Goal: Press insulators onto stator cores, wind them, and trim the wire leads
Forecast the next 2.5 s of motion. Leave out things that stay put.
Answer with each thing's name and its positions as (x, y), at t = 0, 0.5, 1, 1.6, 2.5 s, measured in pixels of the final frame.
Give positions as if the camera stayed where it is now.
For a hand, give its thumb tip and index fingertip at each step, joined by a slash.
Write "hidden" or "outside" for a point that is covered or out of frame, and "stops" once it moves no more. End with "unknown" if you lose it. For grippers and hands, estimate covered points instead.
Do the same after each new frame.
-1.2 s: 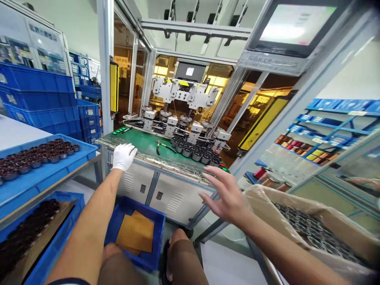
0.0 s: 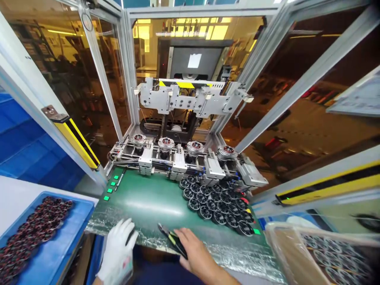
wire cutters with green-black handles: (173, 240) (172, 187) (149, 151) (149, 150) (183, 149)
left hand: (134, 234)/(134, 225) (140, 230)/(131, 216) (143, 215)/(137, 206) (143, 214)/(137, 206) (140, 211)/(135, 203)
right hand: (187, 258)/(173, 232) (175, 189)/(167, 185) (149, 151)/(149, 151) (149, 149)/(148, 149) (182, 152)/(180, 154)

